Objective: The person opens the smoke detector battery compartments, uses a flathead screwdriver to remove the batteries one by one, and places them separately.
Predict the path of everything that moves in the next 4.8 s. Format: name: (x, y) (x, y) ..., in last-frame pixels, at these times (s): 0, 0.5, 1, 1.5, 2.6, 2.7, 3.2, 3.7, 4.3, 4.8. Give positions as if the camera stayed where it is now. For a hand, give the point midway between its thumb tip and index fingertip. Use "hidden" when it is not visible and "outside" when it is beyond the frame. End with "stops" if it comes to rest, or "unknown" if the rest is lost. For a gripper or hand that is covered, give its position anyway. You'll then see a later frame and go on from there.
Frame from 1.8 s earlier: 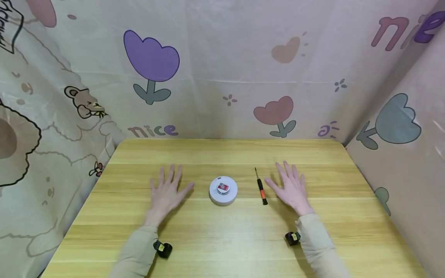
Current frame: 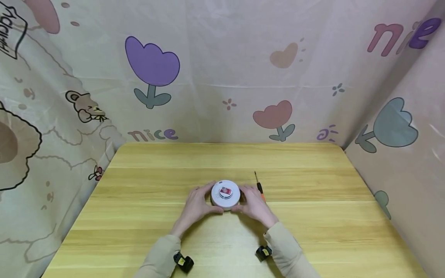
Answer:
round white smoke detector: (225, 195) (227, 193) (228, 193) (229, 192) (230, 196) (230, 196) (228, 198) (230, 200) stops
left hand: (215, 198) (215, 195) (215, 194) (212, 193) (216, 192) (216, 192) (215, 190) (224, 202) (226, 204) (223, 201)
right hand: (228, 202) (230, 198) (233, 197) (232, 199) (235, 197) (235, 197) (234, 200) stops

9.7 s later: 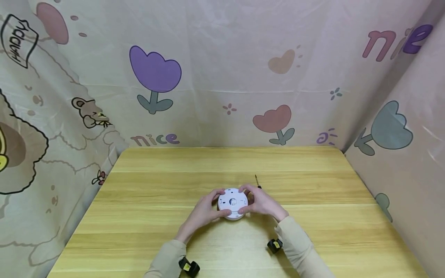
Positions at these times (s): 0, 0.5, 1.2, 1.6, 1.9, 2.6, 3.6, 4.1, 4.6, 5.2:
white mounting plate: (233, 202) (233, 203) (234, 201) (233, 203) (233, 202) (240, 195) (274, 179) (280, 181) stops
right hand: (235, 205) (234, 206) (233, 205) (233, 205) (233, 205) (239, 200) (274, 184) (280, 185) stops

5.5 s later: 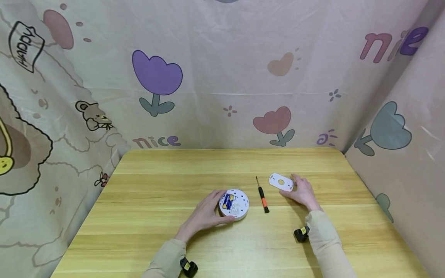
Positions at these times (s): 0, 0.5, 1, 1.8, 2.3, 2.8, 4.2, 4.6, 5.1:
black and orange screwdriver: (262, 195) (262, 195) (262, 195) (262, 195) (262, 196) (263, 194) (263, 186) stops
right hand: (284, 185) (285, 187) (280, 192) (260, 205) (259, 205) (261, 203) (262, 191) (264, 187) (265, 187)

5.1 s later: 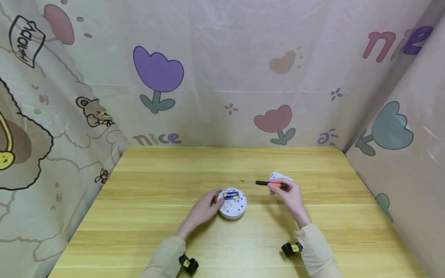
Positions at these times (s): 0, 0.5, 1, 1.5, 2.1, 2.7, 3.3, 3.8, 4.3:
black and orange screwdriver: (265, 184) (263, 185) (257, 185) (251, 186) (250, 186) (254, 184) (258, 184) (256, 184) (260, 184)
right hand: (265, 185) (263, 183) (254, 184) (248, 186) (247, 185) (253, 182) (259, 181) (255, 182) (261, 181)

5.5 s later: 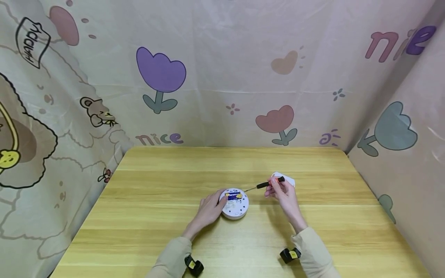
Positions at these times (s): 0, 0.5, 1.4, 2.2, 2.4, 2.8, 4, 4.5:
black and orange screwdriver: (265, 185) (268, 184) (269, 188) stops
left hand: (222, 195) (227, 200) (224, 201) (223, 199) (227, 204) (227, 205) (229, 204) (228, 201)
right hand: (267, 181) (268, 184) (268, 188) stops

